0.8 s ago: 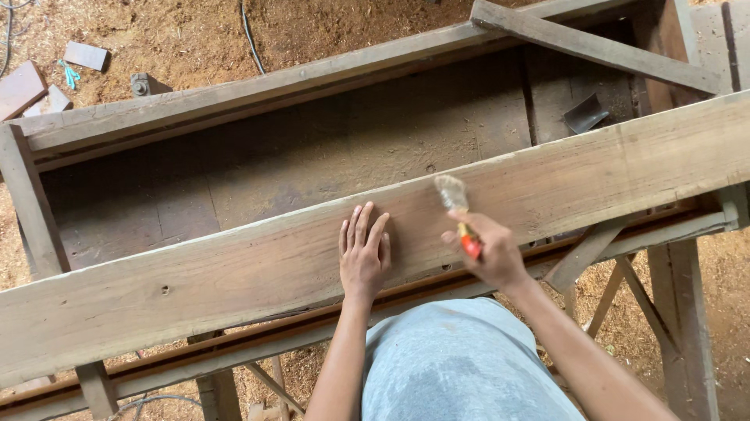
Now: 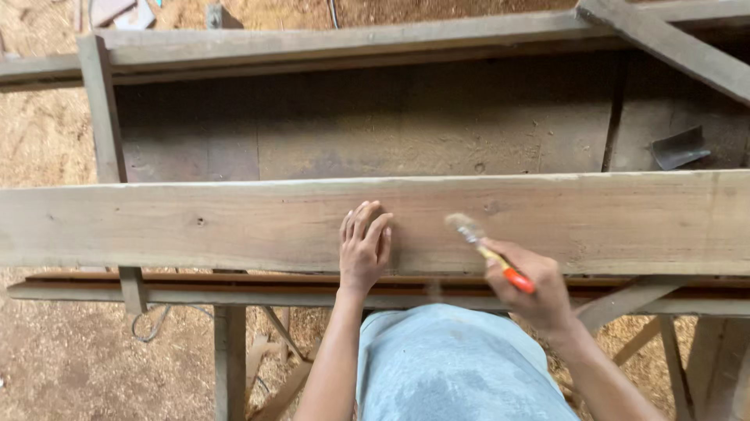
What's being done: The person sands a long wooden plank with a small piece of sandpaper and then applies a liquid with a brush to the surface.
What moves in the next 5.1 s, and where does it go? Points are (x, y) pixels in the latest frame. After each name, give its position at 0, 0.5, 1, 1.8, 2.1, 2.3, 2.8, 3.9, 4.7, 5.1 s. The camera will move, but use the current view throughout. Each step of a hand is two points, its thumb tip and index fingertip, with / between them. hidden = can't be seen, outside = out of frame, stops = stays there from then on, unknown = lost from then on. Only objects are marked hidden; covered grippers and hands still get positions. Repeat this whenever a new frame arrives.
paintbrush with red-orange handle: (487, 251) (498, 270) (458, 276) (443, 270) (432, 270) (395, 289) (420, 293) (378, 285) (345, 292) (352, 292)
left hand: (387, 230)/(388, 215) (378, 234)/(382, 224) (366, 241)/(374, 237) (357, 236)/(365, 230) (350, 235)/(359, 228) (352, 233)/(360, 225) (349, 233)/(356, 227) (333, 237)/(334, 231) stops
right hand: (487, 262)/(480, 244) (495, 280)/(493, 269) (443, 284)/(447, 272) (419, 283)/(425, 269) (408, 283)/(411, 275) (397, 296)/(398, 290) (397, 299)/(401, 297) (369, 309)/(375, 292) (340, 296)/(349, 281) (354, 296)/(356, 292)

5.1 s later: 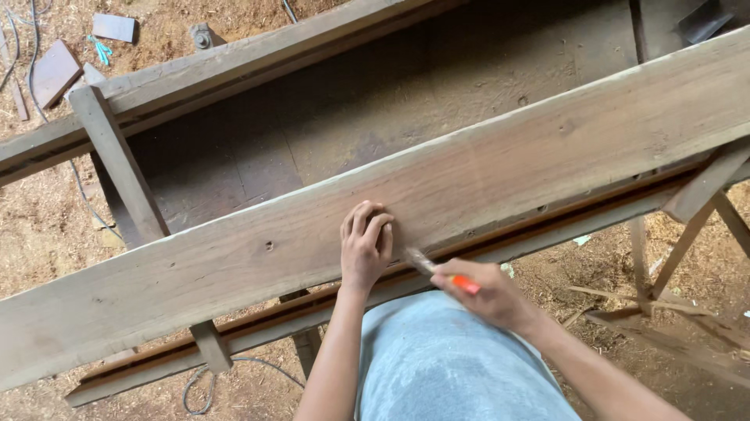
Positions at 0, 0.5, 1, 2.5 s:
paintbrush with red-orange handle: (438, 271) (441, 257) (454, 250) (455, 212)
left hand: (387, 227)/(388, 219) (382, 232)/(384, 226) (364, 232)/(373, 223) (364, 228)/(369, 221)
right hand: (444, 274)/(441, 270) (438, 262)/(437, 266) (443, 250)/(445, 251) (443, 226)/(445, 221)

